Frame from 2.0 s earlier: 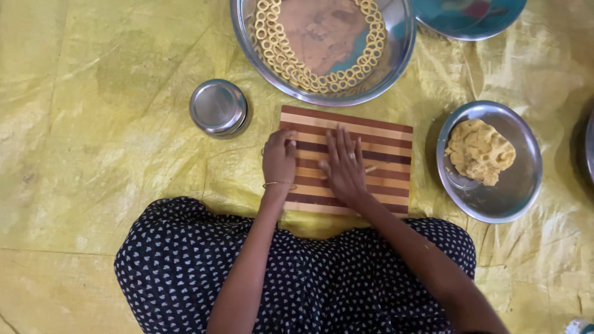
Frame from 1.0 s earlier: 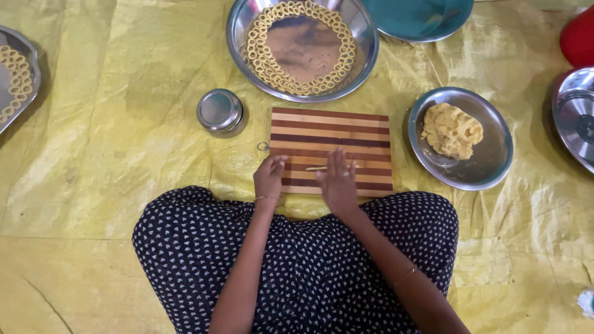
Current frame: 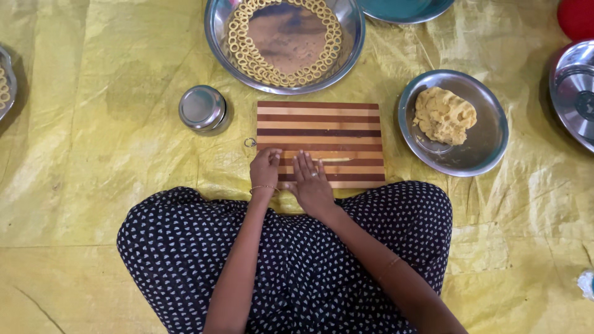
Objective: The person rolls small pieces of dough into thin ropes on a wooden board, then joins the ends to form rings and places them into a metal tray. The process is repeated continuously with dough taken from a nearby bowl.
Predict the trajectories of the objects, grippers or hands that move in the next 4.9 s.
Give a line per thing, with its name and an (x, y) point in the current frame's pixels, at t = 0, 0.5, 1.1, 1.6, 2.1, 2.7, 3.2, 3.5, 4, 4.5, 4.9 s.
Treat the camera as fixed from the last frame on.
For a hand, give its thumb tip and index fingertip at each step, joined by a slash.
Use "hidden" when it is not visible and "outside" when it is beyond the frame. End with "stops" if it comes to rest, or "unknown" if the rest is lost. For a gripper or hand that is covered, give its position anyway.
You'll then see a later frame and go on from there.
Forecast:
thin dough rope: (323, 161) (319, 166) (317, 169) (317, 156) (315, 147) (313, 174) (315, 167) (318, 176) (317, 176) (316, 160) (317, 183)
left hand: (277, 154)/(279, 151) (276, 154)/(277, 149) (276, 156)/(278, 152) (317, 163)/(304, 144) (334, 129)/(314, 108) (343, 174)/(323, 147) (346, 144)/(323, 123) (350, 169)/(328, 143) (347, 165)/(325, 140) (347, 129)/(328, 104) (350, 182)/(335, 152)
right hand: (284, 183)/(296, 156) (292, 187)/(309, 162) (291, 190)/(310, 164) (348, 117)/(357, 107) (366, 102)/(361, 101) (364, 104)/(358, 105) (365, 105)/(358, 107) (361, 108)/(354, 110) (362, 110)/(354, 112) (361, 113)/(354, 115) (358, 115)/(351, 118)

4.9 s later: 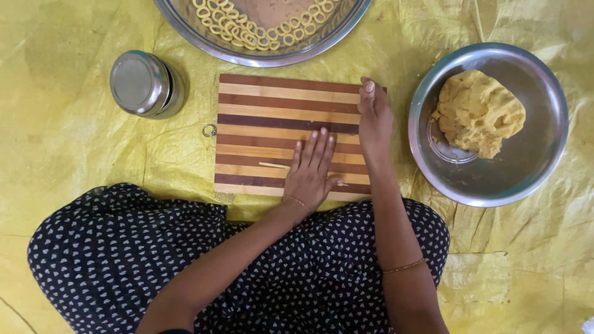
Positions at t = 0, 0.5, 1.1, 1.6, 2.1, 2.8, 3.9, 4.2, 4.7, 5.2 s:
thin dough rope: (303, 172) (307, 150) (308, 141) (306, 172) (308, 157) (309, 160) (311, 171) (312, 162) (313, 165) (310, 178)
left hand: (347, 174)/(332, 132) (351, 120)/(329, 83) (358, 98)/(334, 59) (351, 170)/(332, 129) (354, 135)/(330, 97) (357, 141)/(334, 102) (327, 163)/(302, 125) (311, 133)/(286, 97) (315, 144)/(293, 106) (238, 169)/(232, 152)
right hand: (371, 85)/(365, 81) (373, 85)/(368, 83) (374, 84)/(367, 80) (369, 87)/(363, 82) (372, 86)/(366, 82) (370, 85)/(364, 83) (376, 84)/(366, 80) (374, 84)/(366, 81) (371, 83)/(366, 79) (301, 174)/(301, 164)

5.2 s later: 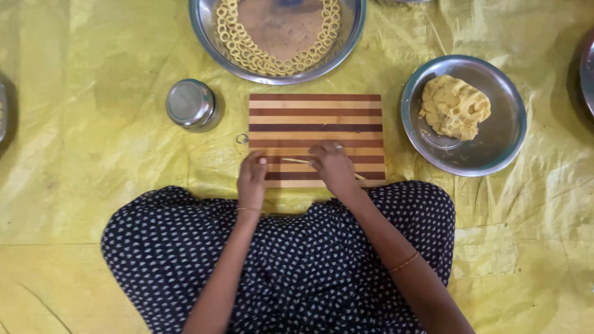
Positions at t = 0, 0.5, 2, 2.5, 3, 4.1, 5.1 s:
thin dough rope: (321, 165) (323, 167) (316, 163) (316, 161) (324, 166) (325, 167) (331, 174)
small dough ring: hidden hidden hidden hidden (280, 146) (282, 151) (294, 158)
left hand: (265, 159)/(257, 151) (295, 158)/(299, 151) (292, 161)/(294, 157) (293, 162)/(293, 159) (279, 147)/(281, 143) (279, 148)/(283, 144) (293, 160)/(291, 157)
right hand: (313, 162)/(313, 154) (308, 170)/(309, 165) (298, 165)/(300, 155) (299, 162)/(302, 151) (295, 167)/(288, 159) (294, 168)/(289, 159) (297, 168)/(292, 152)

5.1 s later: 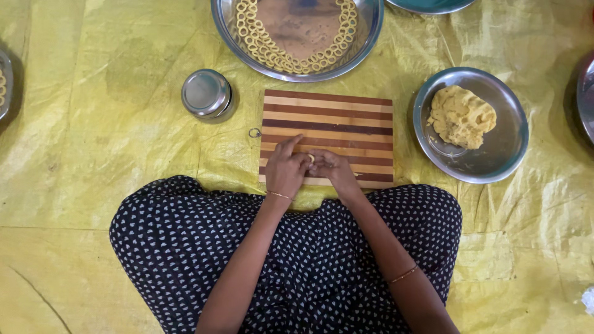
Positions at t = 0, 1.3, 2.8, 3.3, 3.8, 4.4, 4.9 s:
small dough ring: (310, 159) (278, 22) (276, 30) hidden hidden hidden hidden
large round steel tray of dough rings: (297, 9) (297, 9) (297, 9) (297, 9) (289, 1) (286, 30) (284, 19)
left hand: (310, 160)/(308, 157) (278, 118)/(282, 115) (278, 115)/(283, 113) (279, 114)/(283, 111) (275, 122)/(278, 117) (283, 125)/(287, 123) (357, 257)/(379, 238)
right hand: (313, 168)/(308, 153) (284, 32)/(281, 14) (281, 32)/(275, 29) (259, 23)/(256, 19) (250, 65)/(246, 53) (364, 83)/(357, 64) (362, 145)/(365, 128)

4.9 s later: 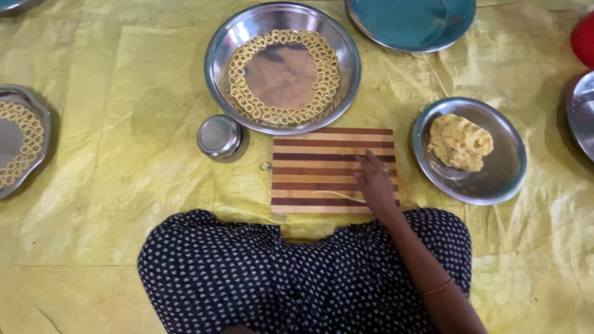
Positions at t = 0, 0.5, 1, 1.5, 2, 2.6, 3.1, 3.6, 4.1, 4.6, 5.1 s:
thin dough rope: (341, 194) (341, 194) (337, 200) (336, 160) (324, 187) (321, 181) (320, 177) (311, 182) stops
left hand: (348, 285)/(368, 265) (388, 330)/(404, 319) (306, 183)/(300, 163) (279, 204)/(270, 165) (283, 192)/(275, 160) (309, 183)/(317, 176) (309, 189)/(312, 187) (307, 182)/(307, 179) (309, 183)/(311, 178) stops
right hand: (358, 172)/(359, 156) (351, 177)/(349, 166) (303, 205)/(306, 182) (318, 125)/(336, 110) (332, 187)/(334, 172) (326, 184)/(328, 180) (329, 179)/(328, 175) (318, 188)/(316, 183) stops

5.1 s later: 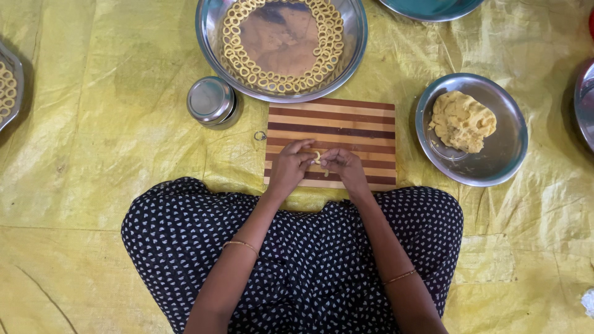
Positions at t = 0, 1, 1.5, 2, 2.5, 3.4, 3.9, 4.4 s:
left hand: (315, 160)/(319, 154) (310, 161)/(311, 157) (310, 155)/(311, 155) (310, 155)/(311, 153) (306, 151)/(310, 150) stops
right hand: (323, 163)/(322, 158) (326, 161)/(324, 156) (318, 162)/(316, 151) stops

